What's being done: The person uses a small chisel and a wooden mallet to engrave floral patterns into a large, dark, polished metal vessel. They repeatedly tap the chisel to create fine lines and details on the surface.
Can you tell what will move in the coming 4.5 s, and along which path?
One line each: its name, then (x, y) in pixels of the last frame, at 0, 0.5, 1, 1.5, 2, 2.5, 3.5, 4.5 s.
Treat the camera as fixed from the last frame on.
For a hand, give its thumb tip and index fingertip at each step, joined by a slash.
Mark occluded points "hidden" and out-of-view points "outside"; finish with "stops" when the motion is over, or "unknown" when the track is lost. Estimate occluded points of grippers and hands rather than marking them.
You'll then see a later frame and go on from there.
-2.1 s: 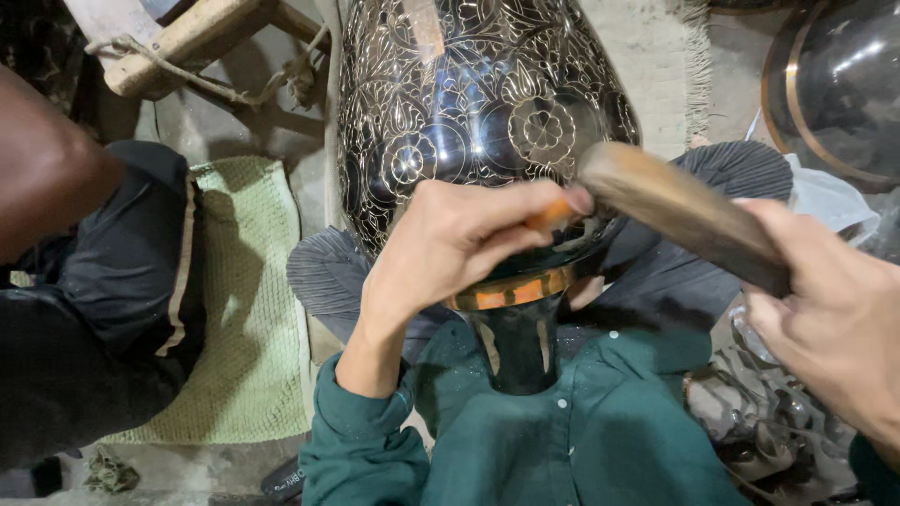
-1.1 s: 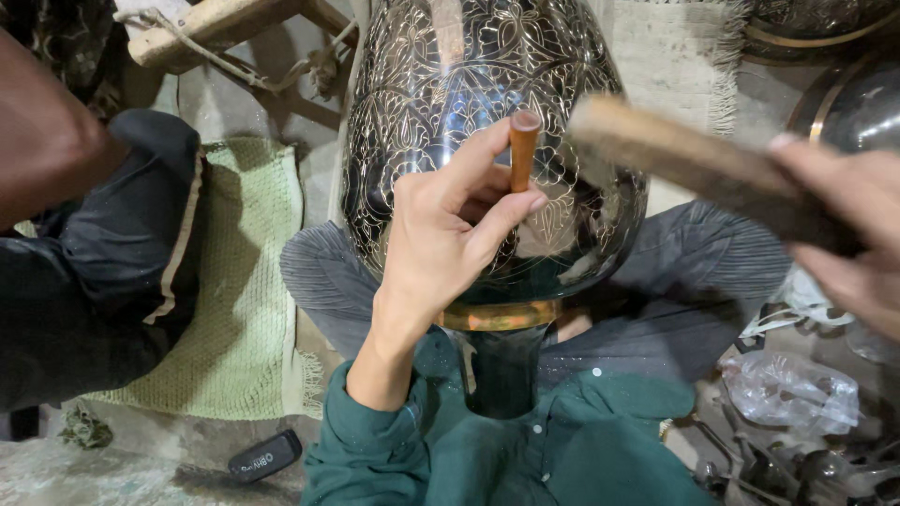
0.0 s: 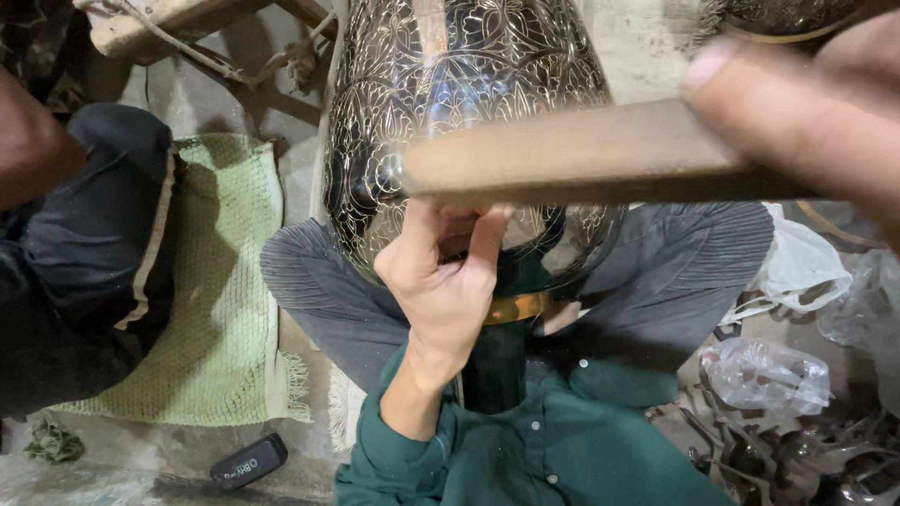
small orange-handled chisel: (481, 208) (486, 184) (496, 189) (573, 190) (612, 241) (612, 222) (533, 154) (525, 169)
flat wooden mallet stick: (633, 155) (676, 144) (687, 136) (845, 185) (704, 290) (755, 291) (746, 158) (718, 126)
left hand: (497, 208)/(469, 191) (515, 199)/(473, 148) (515, 203)/(500, 163) (568, 225)/(596, 160) (587, 271)/(639, 230) (590, 257)/(642, 212) (543, 184)/(541, 105) (534, 194)/(529, 124)
right hand: (763, 133)/(722, 65) (779, 145)/(725, 90) (768, 184)/(745, 121) (781, 266)/(824, 220) (706, 319)/(763, 297) (688, 313)/(741, 285) (763, 227)/(780, 144) (801, 199)/(779, 113)

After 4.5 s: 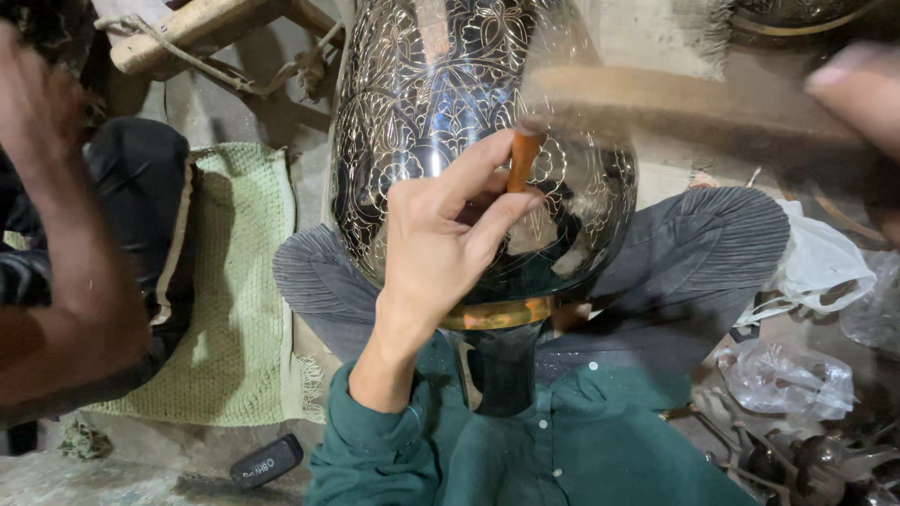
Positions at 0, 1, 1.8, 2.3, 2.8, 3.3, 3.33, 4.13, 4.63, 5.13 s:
small orange-handled chisel: (519, 171) (480, 222) (492, 212) (504, 218) (499, 225) (469, 233) (464, 229) (499, 224) (578, 231) (557, 226)
flat wooden mallet stick: (717, 122) (651, 159) (666, 90) (672, 124) (651, 152) (678, 175) (683, 172) (677, 181) (838, 169) (837, 186)
left hand: (530, 196)/(521, 127) (504, 223)/(480, 197) (516, 216)/(500, 199) (523, 220)/(508, 206) (523, 231)/(504, 216) (496, 229)/(481, 223) (495, 228)/(475, 216) (517, 225)/(503, 203) (564, 262)/(600, 211) (554, 252)/(573, 203)
right hand: (805, 194)/(778, 108) (739, 191)/(709, 121) (754, 187)/(736, 122) (773, 176)/(761, 113) (782, 187)/(774, 131) (799, 201)/(769, 151) (803, 200)/(767, 154) (808, 192)/(791, 131) (826, 277)/(829, 236) (817, 283)/(832, 221)

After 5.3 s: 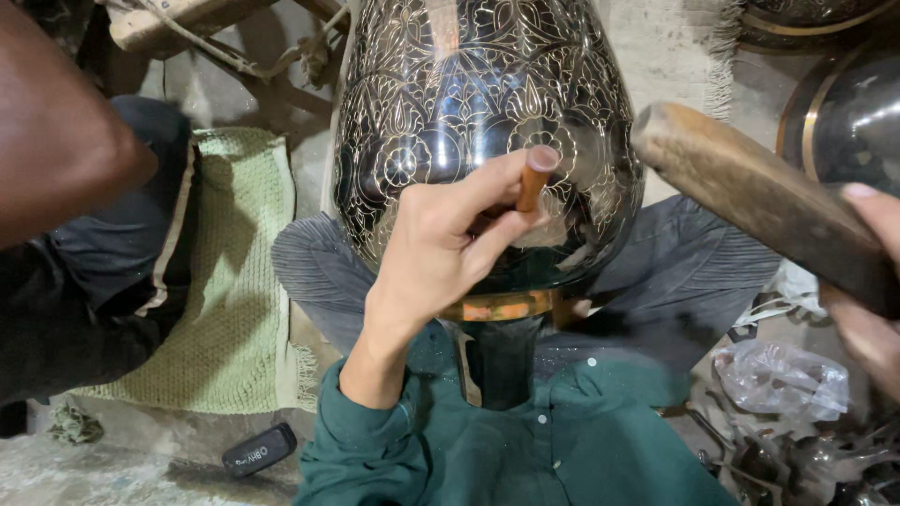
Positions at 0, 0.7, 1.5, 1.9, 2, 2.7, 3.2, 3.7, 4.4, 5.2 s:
small orange-handled chisel: (530, 191) (558, 196) (504, 232) (483, 245) (476, 250) (491, 236) (502, 226) (510, 219) (523, 208) (548, 217)
flat wooden mallet stick: (773, 204) (872, 100) (678, 198) (606, 274) (579, 307) (645, 258) (688, 168) (647, 261) (714, 201) (744, 200)
left hand: (538, 217)/(555, 160) (547, 226)/(570, 166) (513, 234)/(485, 230) (507, 253)/(490, 240) (506, 287)/(511, 247) (493, 254)/(478, 232) (524, 228)/(503, 203) (528, 258)/(505, 249) (520, 229)/(528, 177) (551, 239)/(566, 166)
right hand: (818, 279)/(836, 197) (800, 246)/(812, 162) (779, 240)/(794, 150) (759, 240)/(783, 140) (762, 223)/(801, 139) (773, 279)/(750, 202) (799, 199)/(786, 131) (785, 246)/(777, 169) (800, 264)/(777, 173) (777, 281)/(774, 208)

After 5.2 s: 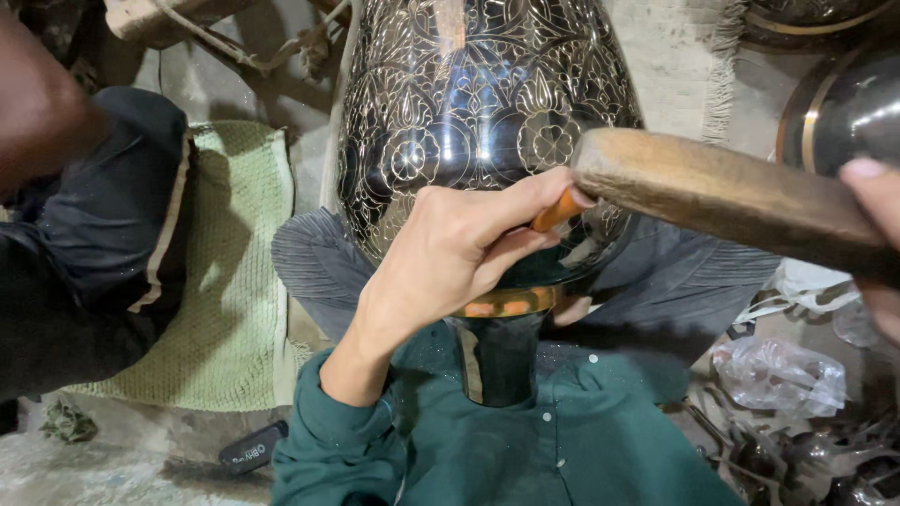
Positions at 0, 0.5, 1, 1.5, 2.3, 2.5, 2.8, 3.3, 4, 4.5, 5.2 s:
small orange-handled chisel: (554, 214) (512, 227) (476, 249) (501, 237) (549, 214) (585, 216) (608, 242) (610, 213) (585, 205) (571, 215) (600, 238)
flat wooden mallet stick: (745, 200) (697, 204) (620, 301) (624, 222) (776, 134) (876, 170) (758, 280) (741, 278) (822, 216) (745, 227) (844, 281)
left hand: (556, 237)/(574, 161) (522, 227)/(517, 201) (489, 260)/(495, 230) (506, 239)/(458, 237) (541, 226)/(557, 194) (575, 248)/(604, 193) (587, 258)/(638, 225) (596, 249)/(642, 203) (572, 235)/(605, 175) (563, 243)/(601, 179) (572, 253)/(621, 221)
right hand: (777, 280)/(776, 207) (761, 274)/(762, 198) (762, 290)/(768, 217) (777, 221)/(751, 166) (818, 256)/(832, 220) (821, 288)/(842, 259) (785, 321)/(819, 292) (713, 303)/(774, 272) (790, 256)/(832, 195) (755, 276)/(793, 204) (761, 291)/(799, 267)

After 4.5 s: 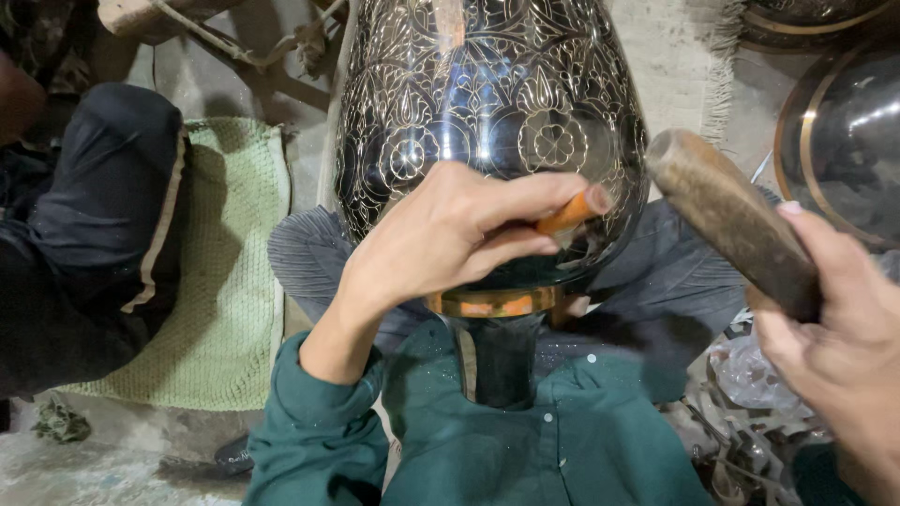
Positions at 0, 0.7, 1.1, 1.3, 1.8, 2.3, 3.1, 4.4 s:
small orange-handled chisel: (565, 216) (594, 240) (599, 256) (599, 261) (566, 225) (292, 136) (318, 125) (331, 143)
flat wooden mallet stick: (742, 228) (842, 283) (779, 292) (747, 285) (659, 281) (617, 323) (619, 331) (619, 331)
left hand: (557, 245)/(595, 181) (566, 255)/(616, 223) (563, 258)/(620, 232) (570, 265)/(612, 246) (547, 243)/(572, 216) (311, 146)/(316, 146) (321, 127)/(342, 132) (336, 149)/(347, 144)
right hand: (752, 277)/(791, 205) (759, 292)/(796, 268) (731, 298)/(786, 261) (724, 310)/(778, 278) (692, 332)/(704, 277) (607, 313)/(644, 287) (668, 108)/(613, 93) (680, 134)/(637, 111)

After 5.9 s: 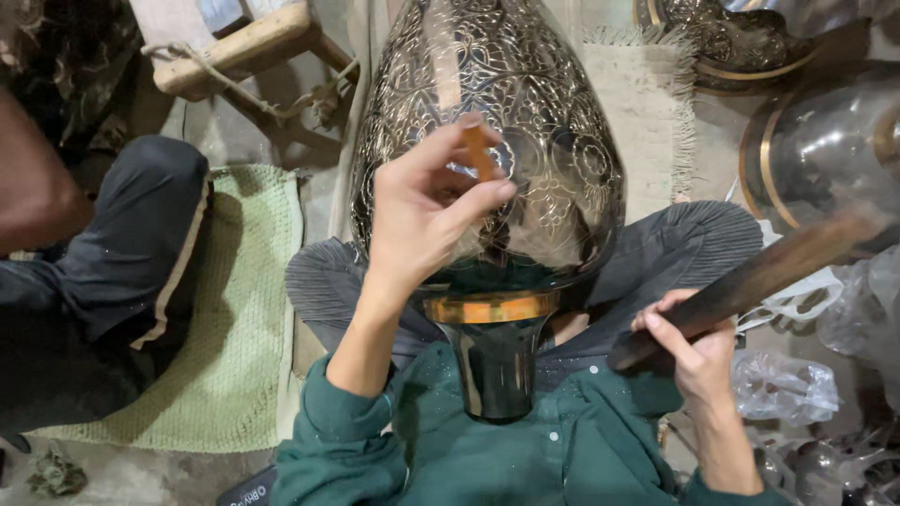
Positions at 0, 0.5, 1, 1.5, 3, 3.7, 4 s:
small orange-handled chisel: (482, 159) (523, 143) (526, 145) (558, 159) (616, 207) (535, 162) (509, 172)
flat wooden mallet stick: (745, 288) (667, 229) (809, 101) (713, 141) (716, 261) (714, 104) (679, 136)
left hand: (507, 186)/(487, 118) (540, 172)/(526, 101) (541, 172)/(529, 103) (559, 191)/(571, 121) (590, 234)/(630, 198) (543, 185)/(536, 126) (534, 188)/(509, 171)
right hand: (650, 324)/(663, 312) (669, 282)/(687, 252) (748, 187)/(740, 134) (763, 190)/(774, 136) (717, 292)/(763, 270) (805, 217)/(778, 136) (790, 200)/(752, 133)

